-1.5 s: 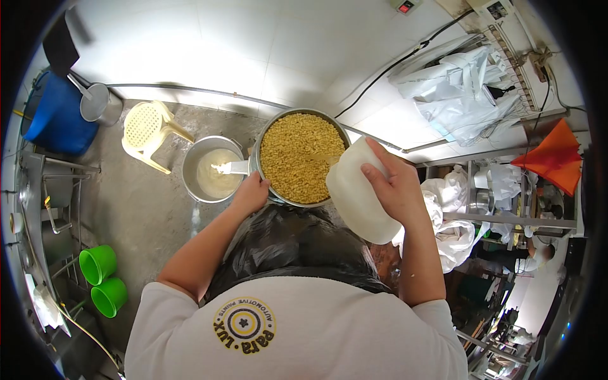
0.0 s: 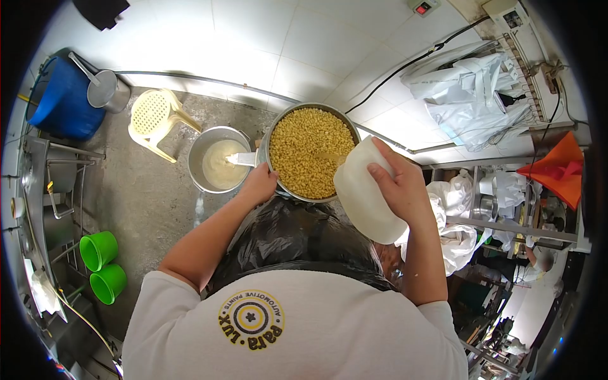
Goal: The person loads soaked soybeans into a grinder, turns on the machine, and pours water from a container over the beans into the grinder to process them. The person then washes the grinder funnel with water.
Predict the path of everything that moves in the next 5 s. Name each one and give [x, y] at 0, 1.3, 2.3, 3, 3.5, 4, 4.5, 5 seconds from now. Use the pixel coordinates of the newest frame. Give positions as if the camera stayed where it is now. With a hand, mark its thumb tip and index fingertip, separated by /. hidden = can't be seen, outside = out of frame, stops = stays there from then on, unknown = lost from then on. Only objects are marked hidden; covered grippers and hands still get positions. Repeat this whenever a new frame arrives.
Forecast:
white plastic jug scoop: [369, 192] [366, 192] [368, 190] [368, 192] [371, 191] [372, 186] [385, 180] [372, 206]
right hand: [373, 167]/[377, 142] [368, 166]/[371, 143] [367, 166]/[369, 143] [369, 167]/[370, 143] [369, 164]/[371, 142] [368, 157]/[369, 136] [384, 148]/[387, 129] [387, 198]/[397, 177]

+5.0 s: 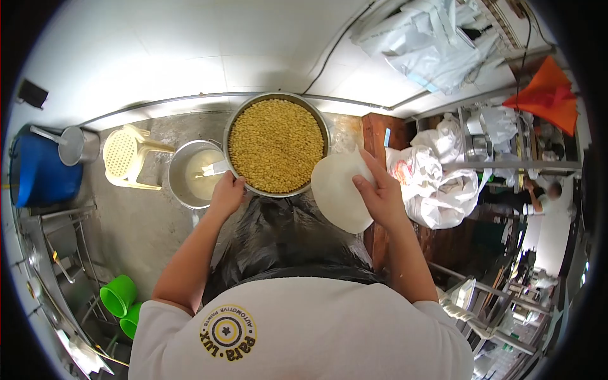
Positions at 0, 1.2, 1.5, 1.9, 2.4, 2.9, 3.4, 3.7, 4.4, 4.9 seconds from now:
white plastic jug scoop: [342, 190] [417, 219] [408, 202] [359, 177] [361, 183] [380, 309] [352, 361] [364, 367] outside outside
left hand: [243, 178]/[241, 180] [285, 164]/[279, 130] [297, 151]/[280, 142] [304, 175]/[303, 153] [303, 155]/[292, 142] [317, 194]/[316, 167] [330, 230]/[326, 221] [379, 295]/[377, 294] [405, 352]/[404, 349] [408, 375]/[406, 372]
right hand: [355, 178]/[362, 151] [422, 215]/[431, 203] [413, 196]/[420, 177] [342, 159]/[336, 136] [373, 197]/[380, 175] [371, 319]/[373, 318] [348, 366]/[344, 366] [362, 372]/[358, 371] outside outside

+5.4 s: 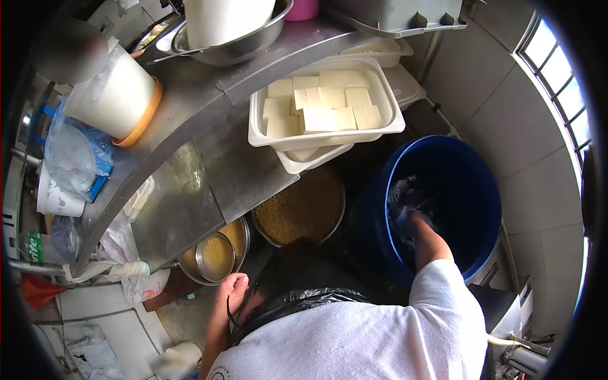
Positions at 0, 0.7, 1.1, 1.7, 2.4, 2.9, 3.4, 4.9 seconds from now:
white plastic jug scoop: [409, 217] [410, 207] [417, 207] [175, 333] [157, 341] [144, 366] [143, 372] outside
left hand: [245, 278]/[246, 277] [244, 294]/[242, 293] [216, 321]/[217, 320] [192, 365]/[195, 363] outside outside outside outside
right hand: [402, 235]/[410, 227] [409, 198]/[410, 203] [433, 196]/[436, 203] [168, 328]/[171, 325] [154, 340]/[154, 336] [140, 368]/[136, 362] [140, 376]/[137, 370] outside

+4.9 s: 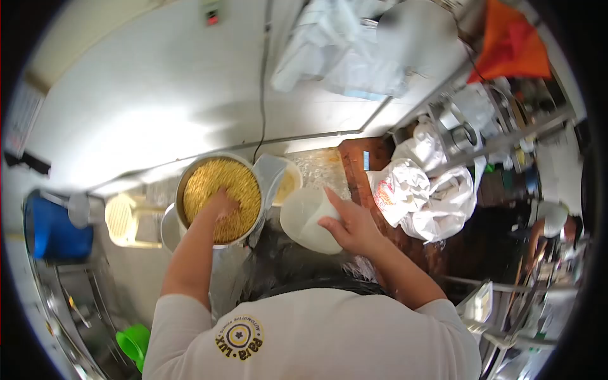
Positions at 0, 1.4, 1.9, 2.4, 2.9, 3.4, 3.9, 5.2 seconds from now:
white plastic jug scoop: [312, 219] [316, 252] [327, 274] [327, 285] [335, 281] [306, 241] [300, 271] [278, 256]
right hand: [321, 224]/[327, 190] [252, 234]/[268, 216] [267, 258]/[279, 240] [278, 263]/[293, 240] [292, 257]/[304, 247] [241, 222]/[249, 195] [275, 265]/[290, 234] [281, 266]/[298, 240]

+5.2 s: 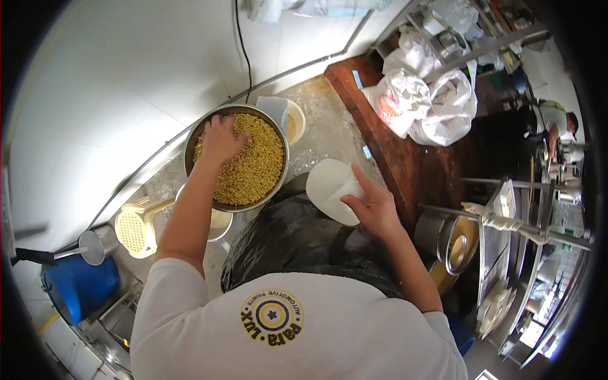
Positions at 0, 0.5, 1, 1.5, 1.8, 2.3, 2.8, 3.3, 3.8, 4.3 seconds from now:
white plastic jug scoop: [335, 191] [366, 228] [413, 292] [402, 331] [417, 333] [460, 351] [459, 359] [438, 346] [450, 348] [463, 350]
left hand: [246, 135]/[231, 117] [259, 171]/[249, 153] [292, 182]/[273, 170] [367, 240]/[355, 234] [402, 250]/[395, 250] [438, 262]/[435, 262] [443, 253]/[440, 244] [460, 285]/[456, 276] [462, 298]/[456, 293] [468, 282]/[463, 283]
right hand: [342, 200]/[352, 166] [369, 235]/[383, 209] [411, 295]/[413, 289] [397, 336]/[394, 335] [414, 339]/[411, 338] [455, 360]/[454, 361] [459, 360]/[458, 363] [438, 343]/[436, 344] [439, 338]/[437, 339] [468, 353]/[465, 353]

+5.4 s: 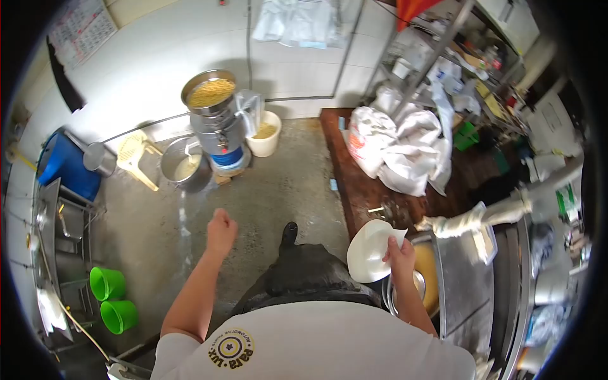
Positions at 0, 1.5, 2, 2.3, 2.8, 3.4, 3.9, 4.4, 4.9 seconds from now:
white plastic jug scoop: [373, 251] [210, 57] [220, 57] [234, 57] [223, 57] [207, 57] stops
left hand: [231, 221]/[227, 221] [215, 82]/[216, 85] [184, 93]/[179, 94] stops
right hand: [392, 237]/[388, 241] [213, 48]/[223, 43] [225, 50]/[235, 45] [238, 50]/[251, 43] [225, 52]/[234, 45] [207, 48]/[216, 42] stops

